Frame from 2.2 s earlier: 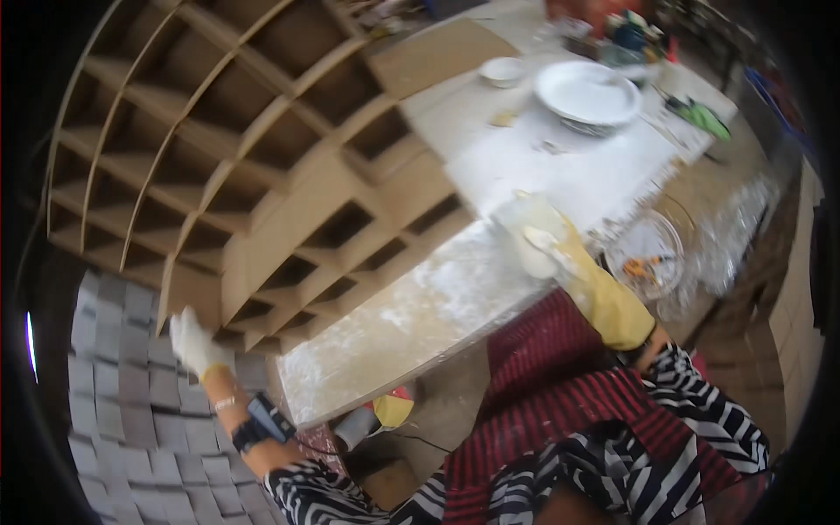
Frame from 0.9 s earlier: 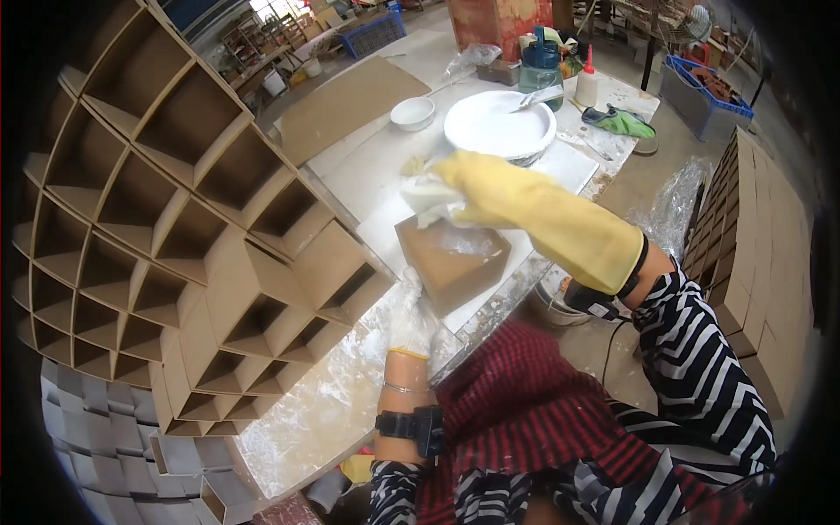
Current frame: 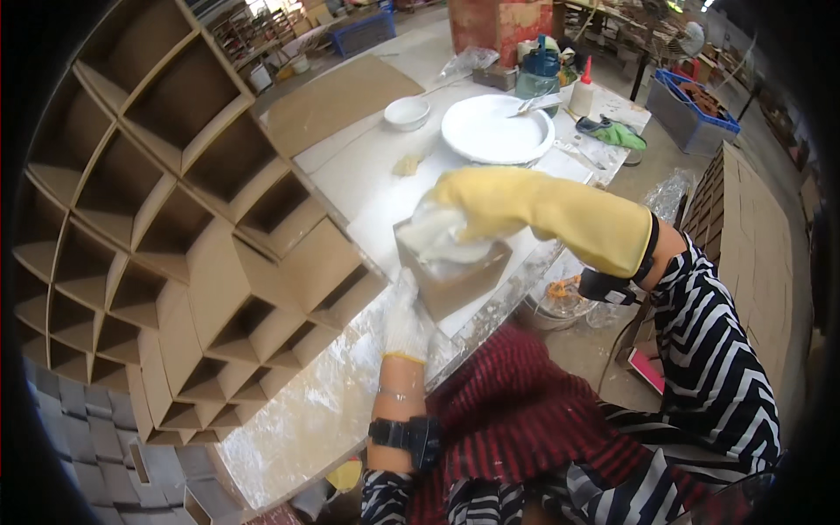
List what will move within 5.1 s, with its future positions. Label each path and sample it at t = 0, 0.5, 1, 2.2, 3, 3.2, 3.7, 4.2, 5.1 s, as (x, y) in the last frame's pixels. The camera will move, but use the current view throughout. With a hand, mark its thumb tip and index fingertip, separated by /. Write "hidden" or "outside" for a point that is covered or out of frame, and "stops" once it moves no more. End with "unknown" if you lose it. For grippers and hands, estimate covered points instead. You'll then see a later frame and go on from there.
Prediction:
small open brown box: (453, 269) (448, 262) (449, 264) (457, 276) (460, 254) (458, 254) (459, 253) (458, 256) (454, 260)
white sponge and scraper bunch: (440, 235) (497, 135) (521, 122) (442, 253) (476, 217) (467, 207) (474, 196) (448, 199) (406, 209)
right hand: (460, 230)/(428, 206) (501, 143)/(491, 124) (517, 122)/(523, 110) (461, 248)/(426, 228) (489, 204)/(462, 191) (490, 210)/(470, 201) (504, 205)/(476, 184) (468, 205)/(450, 177) (423, 209)/(412, 171)

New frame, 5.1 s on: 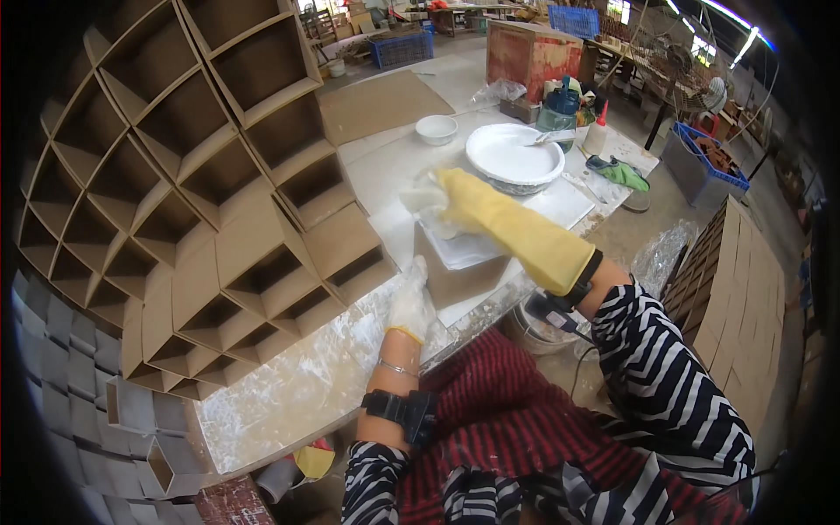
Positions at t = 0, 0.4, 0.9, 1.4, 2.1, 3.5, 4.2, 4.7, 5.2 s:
white sponge and scraper bunch: (428, 203) (458, 255) (474, 262) (471, 283) (508, 270) (459, 182) (465, 253) (467, 254) (477, 203)
right hand: (443, 206)/(438, 172) (479, 251)/(446, 227) (491, 256)/(458, 246) (497, 282)/(459, 260) (533, 273)/(497, 261) (468, 193)/(456, 162) (484, 249)/(457, 229) (490, 251)/(461, 232) (495, 213)/(471, 193)

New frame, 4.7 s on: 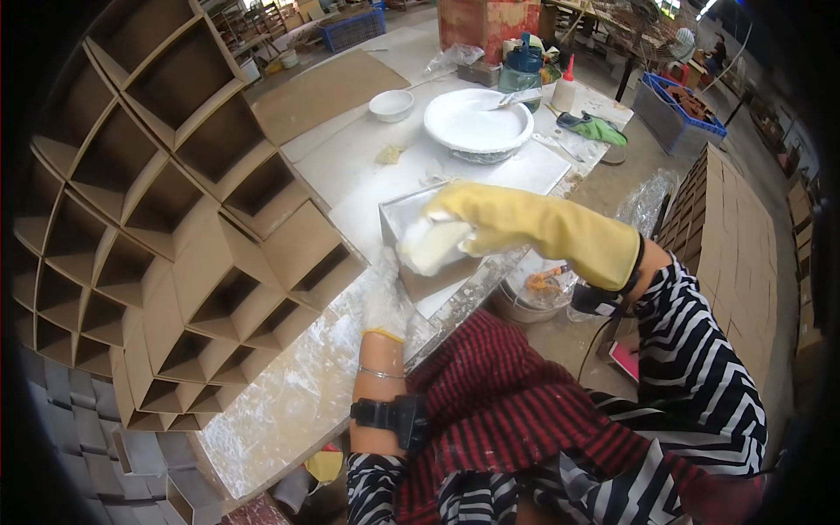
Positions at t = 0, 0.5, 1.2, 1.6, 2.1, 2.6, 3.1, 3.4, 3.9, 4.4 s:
small open brown box: (428, 249) (426, 244) (421, 244) (419, 246) (421, 240) (440, 208) (451, 232) (443, 241) (430, 233) (444, 255)
white sponge and scraper bunch: (433, 243) (436, 184) (456, 186) (458, 212) (485, 192) (541, 209) (475, 161) (481, 202) (448, 250) (397, 234)
left hand: (386, 250)/(395, 238) (377, 250)/(393, 239) (375, 250)/(391, 238) (373, 250)/(391, 238) (373, 247)/(391, 237) (451, 228)/(445, 168) (462, 278)/(433, 219) (452, 278)/(410, 227) (445, 283)/(392, 246) (450, 282)/(397, 254)
right hand: (459, 235)/(423, 220) (459, 192)/(428, 174) (479, 188)/(449, 157) (487, 212)/(451, 197) (502, 205)/(474, 182) (561, 200)/(541, 193) (478, 185)/(473, 149) (490, 212)/(483, 177) (466, 260)/(436, 235) (414, 235)/(391, 211)

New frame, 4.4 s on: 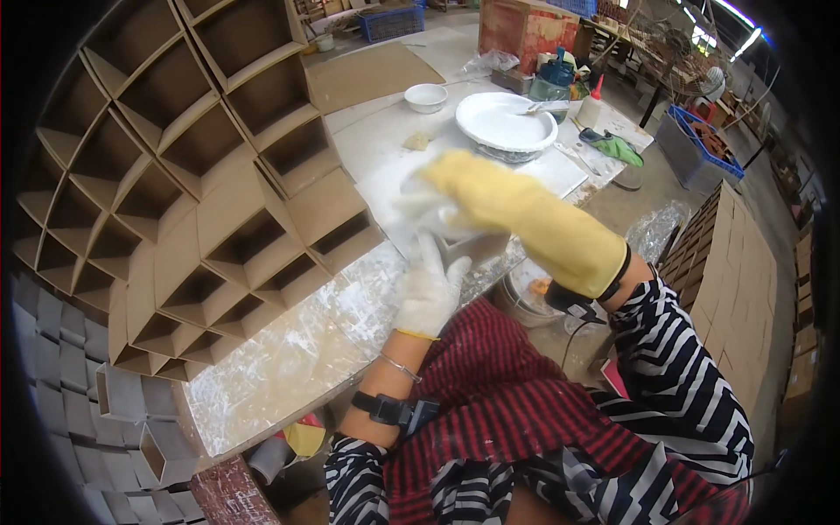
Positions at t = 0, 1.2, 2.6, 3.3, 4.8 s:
small open brown box: (462, 236) (468, 218) (402, 239) (423, 204) (408, 210)
white sponge and scraper bunch: (424, 205) (454, 169) (519, 239) (492, 177) (471, 187)
left hand: (463, 262)/(416, 229) (454, 252)/(447, 219) (380, 225)/(396, 222) (398, 203)/(419, 190) (355, 206)/(394, 176)
right hand: (440, 208)/(422, 182) (454, 171)/(437, 147) (528, 228)/(515, 204) (481, 198)/(498, 160) (480, 220)/(474, 164)

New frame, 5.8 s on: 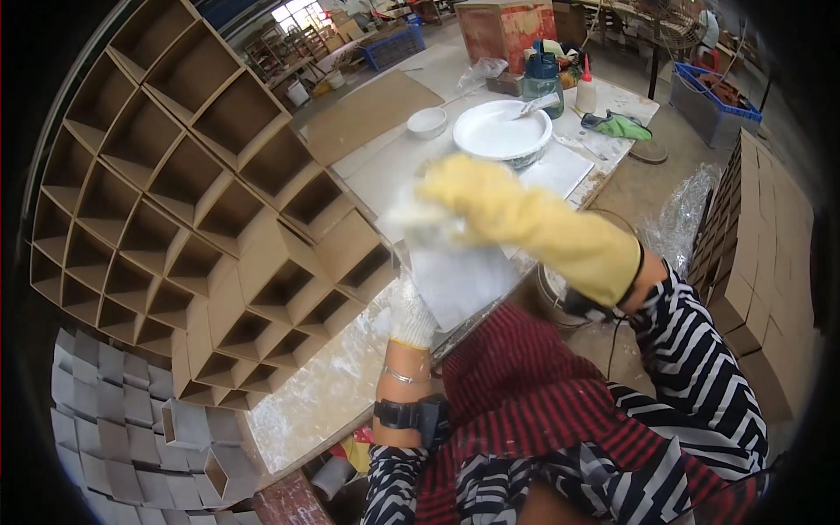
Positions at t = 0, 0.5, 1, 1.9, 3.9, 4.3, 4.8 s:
small open brown box: (455, 273) (467, 276) (437, 280) (437, 263) (451, 276) (429, 265) (447, 294)
white sponge and scraper bunch: (424, 219) (419, 195) (461, 278) (455, 185) (422, 215) (424, 306) (405, 285)
left hand: (400, 249)/(438, 236) (419, 251)/(440, 243) (435, 269)/(436, 251) (398, 270)/(408, 251) (399, 261)/(423, 243) (437, 274)/(437, 250) (406, 278)/(422, 257)
right hand: (453, 243)/(410, 209) (444, 213)/(403, 176) (474, 291)/(429, 267) (466, 182)/(431, 145) (445, 235)/(411, 199) (443, 300)/(403, 287) (429, 278)/(378, 256)

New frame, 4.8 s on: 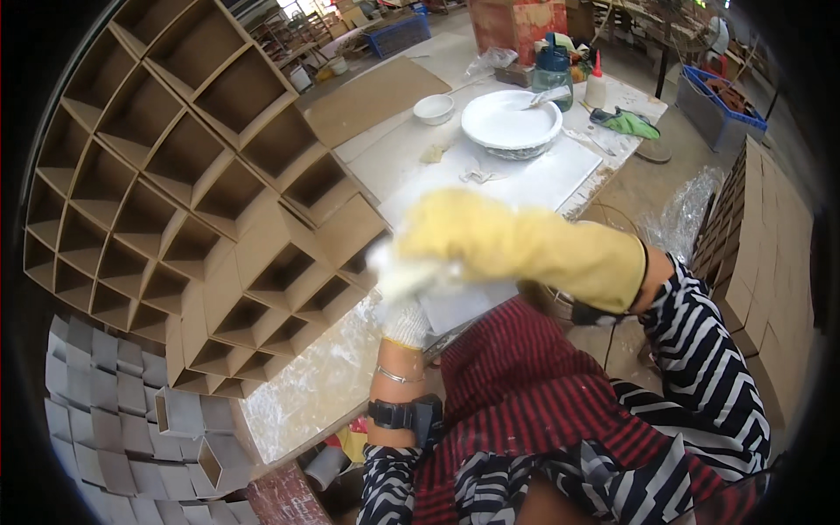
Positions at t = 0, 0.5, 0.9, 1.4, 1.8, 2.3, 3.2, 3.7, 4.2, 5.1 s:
small open brown box: (449, 283) (445, 283) (443, 267) (413, 257) (405, 247) (398, 248) (412, 252) (436, 289) (452, 283) (423, 267)
white sponge and scraper bunch: (409, 273) (446, 235) (475, 186) (456, 232) (451, 251) (452, 268) (435, 268) (425, 268) (397, 238) (431, 299)
left hand: (408, 266)/(425, 246) (401, 268)/(424, 251) (406, 268)/(420, 250) (386, 261)/(409, 240) (372, 257)/(399, 235) (404, 254)/(410, 230) (374, 255)/(407, 239) (383, 259)/(410, 244) (435, 277)/(439, 264) (402, 267)/(424, 253)
right hand: (435, 267)/(383, 243) (452, 243)/(418, 218) (476, 194)/(448, 150) (468, 244)/(447, 202) (458, 261)/(442, 235) (478, 278)/(447, 237) (457, 260)/(415, 229) (450, 267)/(408, 230) (419, 248)/(384, 226) (449, 273)/(402, 271)

